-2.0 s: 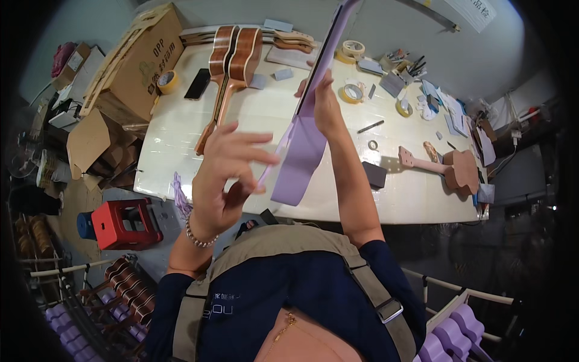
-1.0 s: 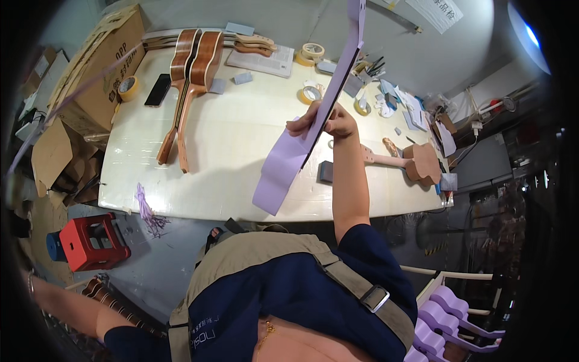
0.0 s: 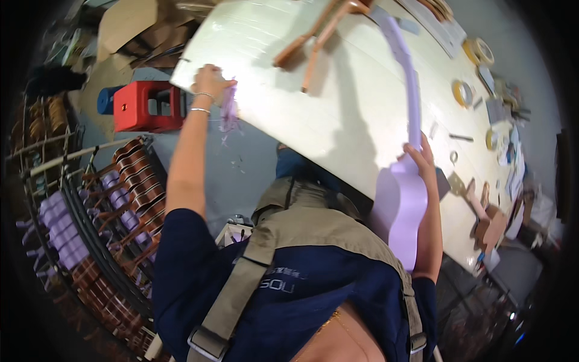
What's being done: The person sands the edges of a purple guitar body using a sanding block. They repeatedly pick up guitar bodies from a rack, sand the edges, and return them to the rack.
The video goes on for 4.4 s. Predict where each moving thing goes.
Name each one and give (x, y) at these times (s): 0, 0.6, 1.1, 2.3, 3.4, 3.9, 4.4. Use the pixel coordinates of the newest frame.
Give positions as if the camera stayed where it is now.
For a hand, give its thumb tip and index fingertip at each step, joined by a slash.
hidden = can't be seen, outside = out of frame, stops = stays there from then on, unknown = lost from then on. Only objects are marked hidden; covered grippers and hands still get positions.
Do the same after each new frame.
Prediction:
purple ukulele: (405, 176) (386, 169) (393, 180) stops
metal scraper knife: (433, 129) (427, 139) (435, 133) hidden hidden hidden (452, 167)
left hand: (230, 84)/(216, 69) (400, 138)/(391, 132) (403, 171)/(395, 137) (405, 157)/(395, 136) (405, 155)/(398, 137) (409, 165)/(397, 135) (405, 166)/(397, 136)
right hand: (407, 147)/(413, 128) (428, 131)/(429, 142) (433, 140)/(436, 143) (422, 178)/(420, 165) (419, 184)/(416, 175) (425, 180)/(422, 166) (453, 169)/(445, 151)

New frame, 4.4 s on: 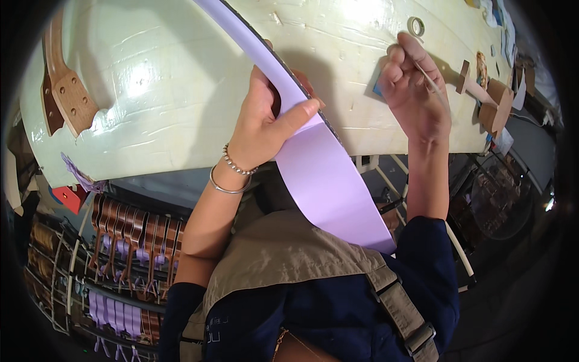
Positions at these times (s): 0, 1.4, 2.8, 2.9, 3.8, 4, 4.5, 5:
purple ukulele: (304, 136) (306, 132) (306, 132) (305, 132) (301, 140) (296, 139) stops
metal scraper knife: (427, 78) (367, 93) (374, 113) (378, 130) outside stops
gray and blue sanding block: (382, 83) (382, 83) (382, 83) (382, 83) (398, 83) (396, 105) (369, 143) (373, 140)
left hand: (310, 103)/(274, 45) (262, 70)/(270, 47) (262, 63)/(271, 43) (262, 64)/(273, 43) (311, 105)/(267, 47) (266, 67)/(251, 49) (246, 63)/(251, 50) (247, 63)/(255, 48)
right hand: (429, 79)/(394, 35) (332, 91)/(322, 82) (345, 119)/(336, 99) (356, 135)/(347, 115) (388, 102)/(392, 57) (375, 128)/(385, 70) (358, 136)/(360, 108) (365, 132)/(366, 109)

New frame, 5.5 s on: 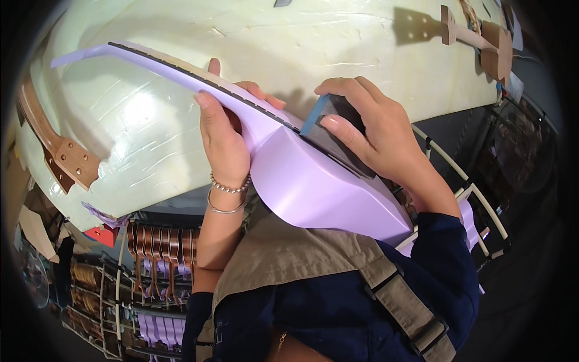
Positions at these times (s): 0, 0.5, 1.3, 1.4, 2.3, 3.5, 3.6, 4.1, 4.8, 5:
purple ukulele: (276, 145) (274, 140) (280, 134) (283, 133) (285, 134) (176, 21) (174, 29) (198, 38) (192, 46) (196, 44)
gray and blue sanding block: (335, 132) (262, 88) (149, 41) (169, 51) (147, 18) (365, 80) (356, 73) (355, 122) (336, 97) (333, 86)
left hand: (193, 94)/(215, 65) (191, 88)/(213, 57) (221, 93)/(244, 67) (224, 92)/(251, 72) (223, 86)/(243, 59) (252, 42)/(283, 41) (252, 54)/(289, 34) outside outside outside
right hand: (322, 121)/(327, 91) (245, 64)/(257, 42) (128, 19)/(161, 3) (139, 19)/(168, 3) (127, 8)/outside (368, 69)/(376, 44) (341, 81)/(371, 43) (341, 134)/(359, 94) (317, 110)/(332, 66) (310, 102)/(325, 56)

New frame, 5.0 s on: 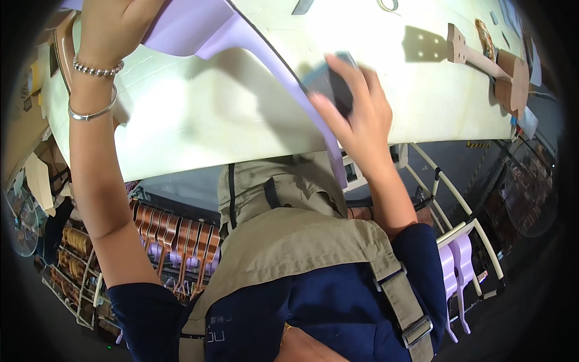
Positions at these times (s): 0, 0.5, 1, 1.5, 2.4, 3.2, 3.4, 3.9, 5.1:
purple ukulele: (217, 32) (211, 32) (206, 25) (209, 11) (207, 16) (194, 25) (192, 27) (177, 25) (185, 32)
metal scraper knife: (304, 5) (304, 5) (304, 5) (304, 5) (304, 5) outside (350, 4) (318, 9) (326, 29)
gray and blue sanding block: (331, 85) (294, 43) (285, 33) outside (270, 13) (366, 63) stops
right hand: (311, 100)/(330, 61) (269, 39)/(291, 5) (261, 28)/outside outside (257, 24)/outside outside (311, 8)/outside (269, 16)/(262, 9) (282, 30)/(273, 25)

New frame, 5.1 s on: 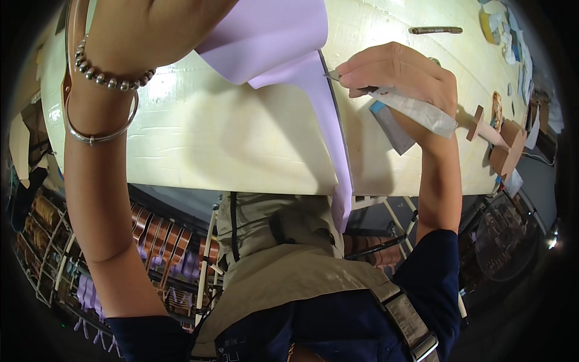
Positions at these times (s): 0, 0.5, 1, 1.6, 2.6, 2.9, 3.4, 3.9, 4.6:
purple ukulele: (285, 60) hidden hidden (232, 30) (273, 245) (265, 231) (270, 237) (280, 223) (288, 218)
metal scraper knife: (398, 101) (395, 109) (393, 66) (371, 6) (371, 6) (371, 6) hidden hidden hidden
right hand: (358, 86)/(352, 77) (356, 93)/(348, 84) (392, 72)/(389, 59) (317, 185)/(327, 143) (235, 285)/(240, 285) (245, 255)/(246, 256) (268, 246)/(268, 248) (275, 243)/(275, 243) (165, 226)/(171, 227)

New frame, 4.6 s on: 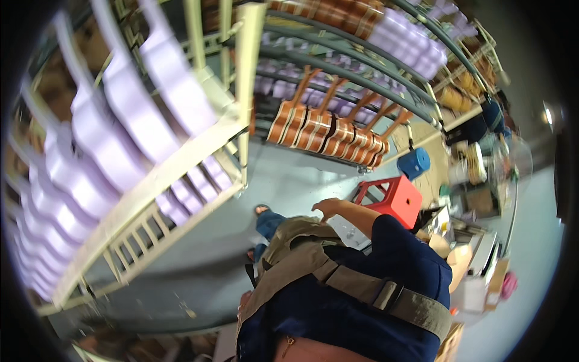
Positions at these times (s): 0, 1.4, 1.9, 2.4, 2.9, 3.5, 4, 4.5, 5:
tube-frame cart of brown and purple ukuleles: (344, 77) (354, 58) (371, 57) (390, 61) (385, 58) (393, 58) (394, 52) stops
purple ukulele with taped fretboard: hidden (429, 58) (429, 58) (429, 58) (429, 58) (429, 58) (404, 31) (408, 41) (460, 111)
left hand: (255, 292)/(247, 289) (335, 79)/(323, 84) (318, 61)/(303, 66) (345, 71)/(337, 75) (308, 64)/(300, 63) (308, 46)/(313, 50) (330, 78)/(298, 78) (355, 145)/(322, 147) (380, 118)/(369, 113)
right hand: (318, 224)/(311, 210) (471, 124)/(471, 124) (466, 117)/(463, 121) (440, 101)/(442, 107) (401, 86)/(404, 76) (465, 94)/(462, 92) (439, 38)/(426, 33) (436, 44)/(430, 35) (469, 104)/(464, 101)

